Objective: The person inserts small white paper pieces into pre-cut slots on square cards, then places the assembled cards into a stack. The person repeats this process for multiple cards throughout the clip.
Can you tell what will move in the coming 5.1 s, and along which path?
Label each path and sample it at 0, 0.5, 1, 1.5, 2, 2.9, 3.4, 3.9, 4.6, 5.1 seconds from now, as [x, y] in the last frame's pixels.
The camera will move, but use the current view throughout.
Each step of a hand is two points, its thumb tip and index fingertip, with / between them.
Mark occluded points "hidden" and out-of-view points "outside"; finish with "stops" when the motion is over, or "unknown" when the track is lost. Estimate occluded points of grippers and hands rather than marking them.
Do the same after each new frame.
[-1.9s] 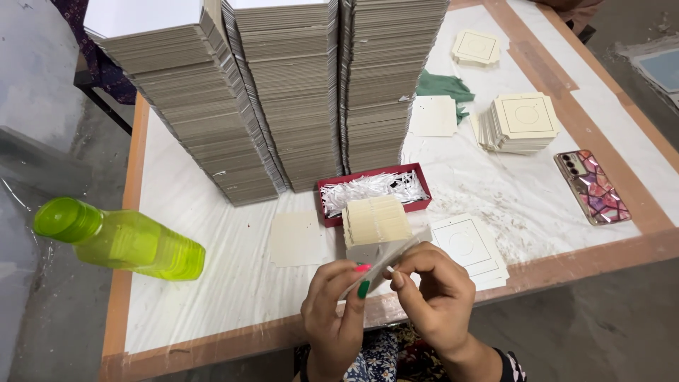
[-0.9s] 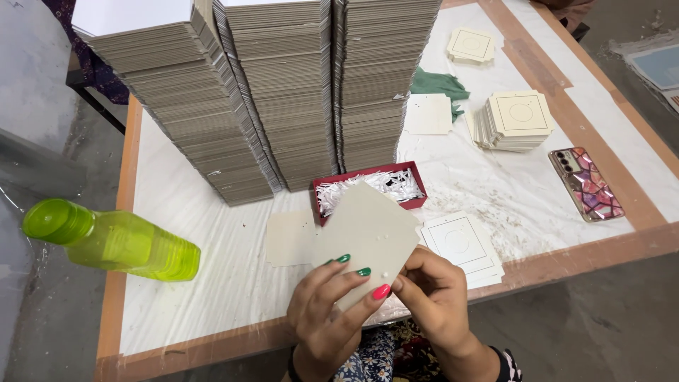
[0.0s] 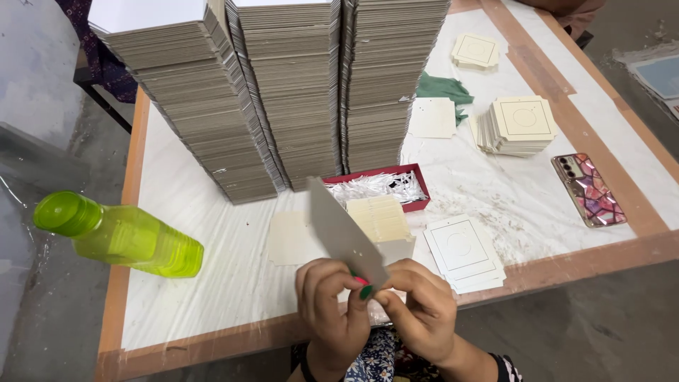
cream square card: [346, 236] [362, 246] [368, 259] [367, 272] [349, 265] [380, 255] [387, 255] stops
small white paper strip: hidden hidden hidden hidden hidden hidden hidden [415, 198] [396, 270] [398, 288]
left hand: [371, 281]/[356, 279] [358, 288]/[356, 286] [369, 289]/[367, 288] [373, 290]/[365, 288] [371, 298]/[361, 290] [402, 300]/[394, 276] [395, 297]/[394, 277] [384, 271]/[384, 257] [403, 303]/[401, 299] [401, 299]/[391, 295]
right hand: [378, 292]/[379, 279] [380, 294]/[381, 287] [381, 291]/[382, 289] [384, 289]/[381, 286] [384, 306]/[387, 293] [388, 246]/[393, 235] [397, 197]/[393, 194] [421, 203]/[416, 194] [403, 278]/[397, 279] [407, 299]/[405, 286]

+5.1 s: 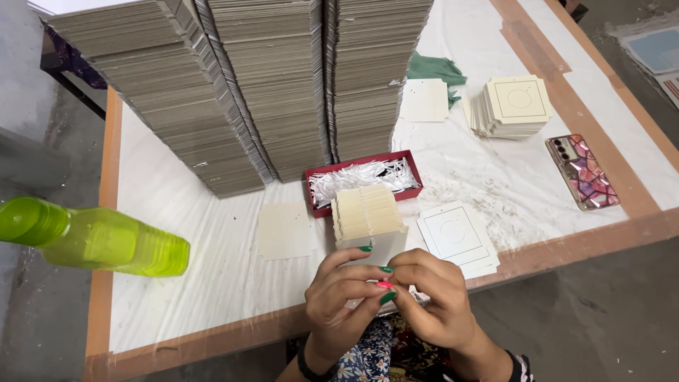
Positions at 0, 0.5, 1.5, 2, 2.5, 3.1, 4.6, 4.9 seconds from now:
cream square card: [454, 235] [454, 235] [454, 235] [454, 235] [454, 235] [454, 235] [451, 205] [451, 203]
left hand: [389, 291]/[379, 288] [377, 287]/[357, 270] [380, 271]/[363, 238] [376, 270]/[367, 252] [375, 272]/[368, 256] [376, 272]/[372, 258] [367, 271]/[365, 255] [360, 270]/[356, 254]
right hand: [396, 291]/[393, 278] [381, 298]/[379, 287] [447, 205]/[445, 201] [448, 200]/[449, 198] [454, 199]/[455, 198] [455, 200]/[458, 197] [453, 172]/[458, 173] [436, 171]/[436, 170]

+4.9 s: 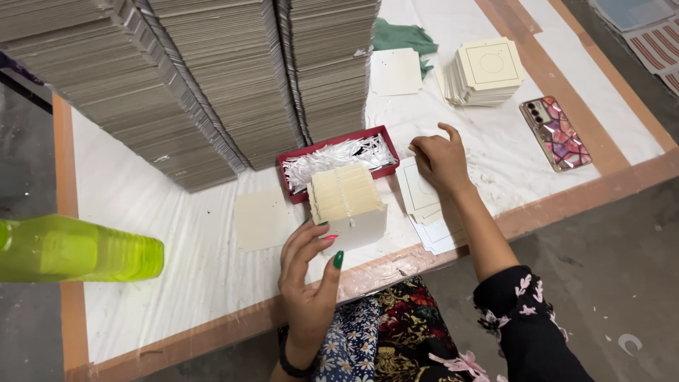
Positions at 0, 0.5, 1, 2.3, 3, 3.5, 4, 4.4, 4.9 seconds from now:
cream square card: [426, 183] [423, 208] [366, 254] [369, 245] [366, 254] [373, 253] [361, 241] [337, 229] [330, 237]
left hand: [340, 258]/[334, 242] [352, 255]/[342, 231] [331, 263]/[332, 244] [352, 276]/[346, 263] [345, 275]/[332, 250] [352, 276]/[351, 265] [354, 280]/[358, 272] [364, 293]/[365, 284] [365, 280]/[356, 274]
right hand: [413, 148]/[414, 147] [412, 166]/[411, 161] [381, 277]/[373, 274] [379, 272]/[375, 269] [378, 265]/[380, 261] [383, 260]/[386, 259] [383, 263]/[384, 261] [394, 279]/[382, 260] [375, 283]/[375, 271]

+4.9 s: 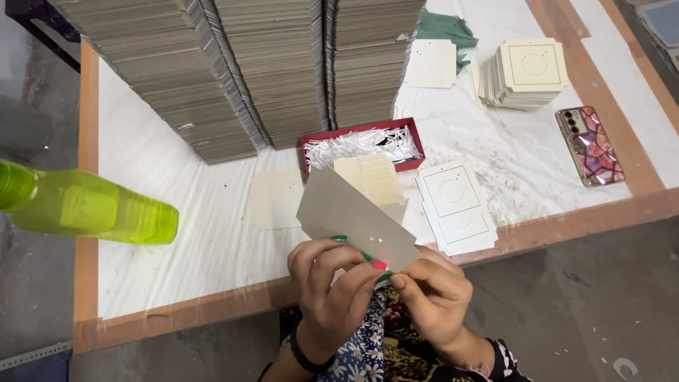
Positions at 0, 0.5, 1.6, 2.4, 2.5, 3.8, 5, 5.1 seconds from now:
cream square card: [355, 225] [363, 235] [387, 251] [345, 250] [343, 249] [371, 257] [419, 239] [436, 209]
small white paper strip: [389, 271] [380, 283] [387, 282] [374, 284] [375, 285] hidden hidden hidden
left hand: [386, 272]/[378, 265] [368, 271]/[358, 268] [388, 289]/[383, 274] [372, 282]/[354, 279] [369, 283]/[353, 279] [373, 278]/[366, 273] [358, 254]/[357, 249] [328, 255]/[329, 251]
right hand: [394, 275]/[394, 264] [382, 293]/[383, 277] [398, 274]/[399, 273] [372, 297]/[376, 281] [373, 297]/[376, 282] [386, 270]/[384, 274] [445, 226]/[443, 223] [481, 212]/[478, 211]

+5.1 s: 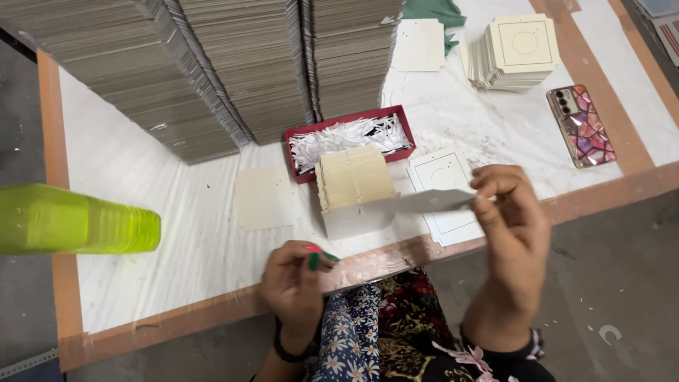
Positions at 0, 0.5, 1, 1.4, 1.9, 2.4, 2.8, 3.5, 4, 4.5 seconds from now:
cream square card: [426, 202] [353, 227] [360, 222] stops
small white paper strip: hidden hidden hidden [373, 125] [385, 122] [394, 116] [376, 226] [373, 257] [371, 253] [367, 253]
left hand: [317, 257]/[318, 253] [351, 256]/[353, 249] [355, 259]/[360, 249] [345, 253]/[351, 241] [354, 252]/[358, 242] [353, 251]/[358, 240] [366, 245]/[374, 239] [376, 270]/[370, 266] [368, 259]/[359, 254] [358, 259]/[355, 252]
right hand: [474, 205]/[471, 203] [359, 216]/[366, 207] [373, 145]/[375, 144] [376, 130]/[373, 125] [388, 122]/[388, 122] [395, 116]/[394, 120] [382, 207]/[377, 204] [377, 247]/[371, 245] [374, 255]/[369, 248] [369, 259]/[363, 247]

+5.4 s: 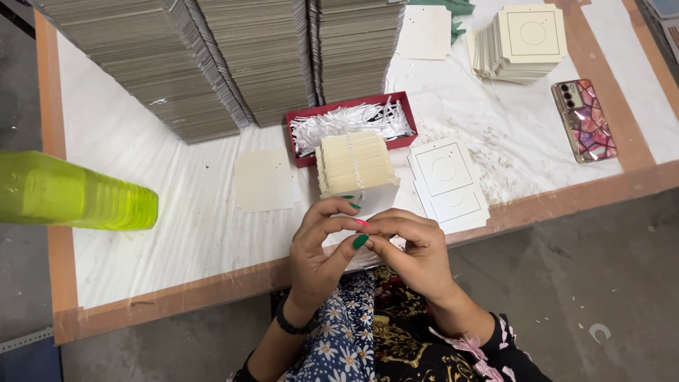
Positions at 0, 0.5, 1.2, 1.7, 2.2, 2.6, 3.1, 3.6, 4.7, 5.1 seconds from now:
cream square card: [443, 169] [443, 169] [443, 169] [443, 169] [438, 175] [412, 208] [370, 209] [380, 209] [388, 219] [384, 222]
small white paper strip: [364, 232] [367, 231] [371, 230] hidden hidden hidden [363, 236] hidden [382, 230] [380, 233]
left hand: [363, 238]/[360, 226] [366, 238]/[364, 224] [367, 234]/[365, 223] [360, 231]/[352, 209] [361, 224]/[362, 217] [384, 237]/[373, 200] [333, 225]/[330, 206] [355, 237]/[350, 227] [354, 246]/[358, 233] [351, 245]/[353, 232]
right hand: [370, 241]/[365, 230] [373, 238]/[366, 228] [373, 237]/[369, 226] [462, 158]/[461, 158] [448, 141]/[448, 136] [432, 160]/[427, 158] [375, 239]/[371, 232] [366, 241]/[365, 230] [390, 234]/[391, 230] [387, 237]/[388, 230]

